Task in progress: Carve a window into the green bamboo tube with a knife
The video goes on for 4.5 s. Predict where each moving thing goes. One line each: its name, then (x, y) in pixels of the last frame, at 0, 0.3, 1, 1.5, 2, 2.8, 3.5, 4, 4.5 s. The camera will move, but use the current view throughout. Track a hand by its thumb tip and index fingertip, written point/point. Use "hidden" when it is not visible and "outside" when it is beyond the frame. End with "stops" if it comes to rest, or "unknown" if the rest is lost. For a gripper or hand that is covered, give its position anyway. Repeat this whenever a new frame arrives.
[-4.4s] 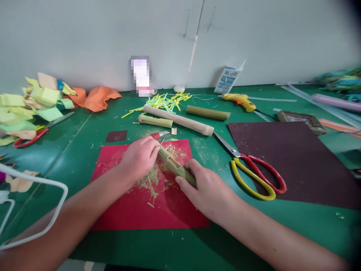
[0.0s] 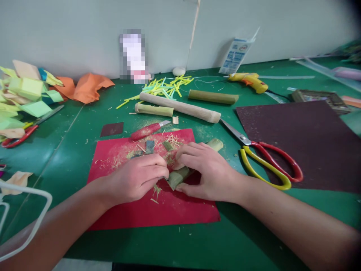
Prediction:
worn gray sandpaper scrap: hidden hidden (160, 163) (163, 157) (156, 152) (162, 159) (164, 170) (169, 171) hidden
left hand: (160, 174)/(168, 180) (157, 170)/(165, 175) (161, 162)/(164, 158) (162, 163)/(163, 155) (153, 149)/(152, 157) (159, 159)/(161, 158) (164, 171)/(168, 167) stops
right hand: (179, 185)/(179, 173) (180, 185)/(177, 173) (176, 171)/(175, 160) (174, 173)/(174, 160) (175, 174)/(173, 161) (175, 173)/(174, 161) (176, 173)/(174, 161) (176, 173)/(178, 164) (176, 175)/(178, 165)

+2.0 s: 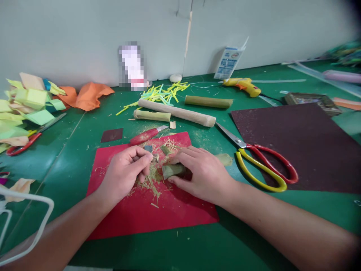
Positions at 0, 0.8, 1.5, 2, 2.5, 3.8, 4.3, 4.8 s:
worn gray sandpaper scrap: (153, 157) (159, 164) (161, 174) (166, 175) hidden hidden hidden hidden
left hand: (151, 155)/(149, 162) (156, 164)/(159, 163) (161, 176)/(166, 172) (161, 175)/(169, 172) (159, 174)/(166, 173) (160, 177)/(167, 177) stops
right hand: (173, 178)/(171, 166) (172, 177)/(171, 165) (173, 177)/(172, 165) (173, 178)/(176, 168) (173, 180)/(176, 169) (174, 180)/(175, 171) stops

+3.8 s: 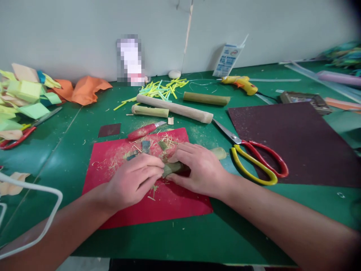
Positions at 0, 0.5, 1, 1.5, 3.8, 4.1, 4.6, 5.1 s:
scissors with red and yellow handles: (248, 151) (248, 151) (248, 151) (248, 151) (253, 125) (207, 135) (201, 146) (193, 163)
small dark brown sandpaper square: (109, 130) (109, 130) (109, 130) (109, 130) (107, 133) (103, 129) (106, 112) (137, 125)
left hand: (158, 170)/(165, 170) (158, 172)/(166, 171) (158, 171)/(166, 171) (157, 168)/(164, 169) (103, 138)/(106, 121) (104, 134)/(101, 122) (105, 120)/(105, 119) (131, 133)/(132, 128)
right hand: (171, 174)/(173, 165) (171, 174)/(173, 166) (171, 176)/(173, 166) (171, 176)/(173, 166) (243, 129)/(237, 114) (206, 134)/(194, 127) (195, 154)/(184, 132) (190, 180)/(182, 141)

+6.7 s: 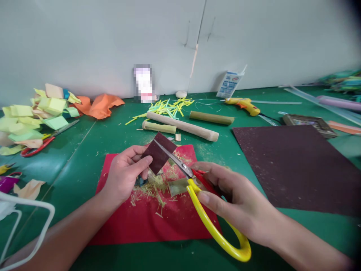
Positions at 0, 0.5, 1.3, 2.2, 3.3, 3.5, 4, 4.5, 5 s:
scissors with red and yellow handles: (200, 187) (203, 189) (201, 187) (246, 147) (247, 153) stops
small dark brown sandpaper square: (159, 153) (163, 157) (162, 158) (130, 148) stops
blue-backed sandpaper strip: hidden hidden hidden (181, 148) hidden hidden (182, 146) (173, 144) (168, 181)
left hand: (151, 157)/(150, 153) (154, 161)/(154, 159) (156, 161)/(156, 158) (136, 141)/(137, 135) (179, 138)/(178, 140) (172, 128)/(171, 131) (176, 142)/(185, 143) (174, 147)/(178, 144) (165, 181)/(174, 179)
right hand: (198, 192)/(189, 168) (195, 207)/(187, 172) (197, 191)/(187, 167) (244, 149)/(247, 138) (239, 147)/(252, 147) (242, 142)/(251, 137) (215, 167)/(210, 151) (197, 194)/(189, 175) (189, 193)/(185, 182)

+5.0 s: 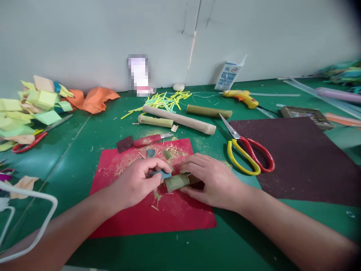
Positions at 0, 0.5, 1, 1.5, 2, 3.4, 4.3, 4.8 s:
blue-backed sandpaper strip: (163, 175) (157, 176) (160, 180) (164, 179) (165, 181) (161, 181) (169, 184) (168, 183)
left hand: (160, 174)/(169, 172) (160, 180)/(165, 178) (162, 184)/(166, 181) (161, 181)/(167, 183) (162, 182)/(168, 185) (163, 186)/(168, 180) (165, 187)/(169, 187) (165, 188)/(170, 188)

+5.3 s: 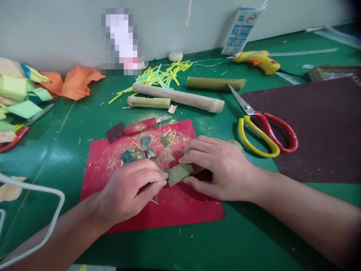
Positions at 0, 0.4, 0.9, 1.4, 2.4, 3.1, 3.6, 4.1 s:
blue-backed sandpaper strip: (166, 177) (169, 176) (165, 175) (165, 176) (166, 174) (168, 177) (168, 174) (161, 171)
left hand: (164, 178)/(169, 178) (165, 178)/(170, 179) (163, 176)/(168, 178) (163, 175)/(166, 179) (165, 175)/(167, 179) (166, 177)/(168, 181) (166, 174)/(166, 180) (161, 169)/(161, 175)

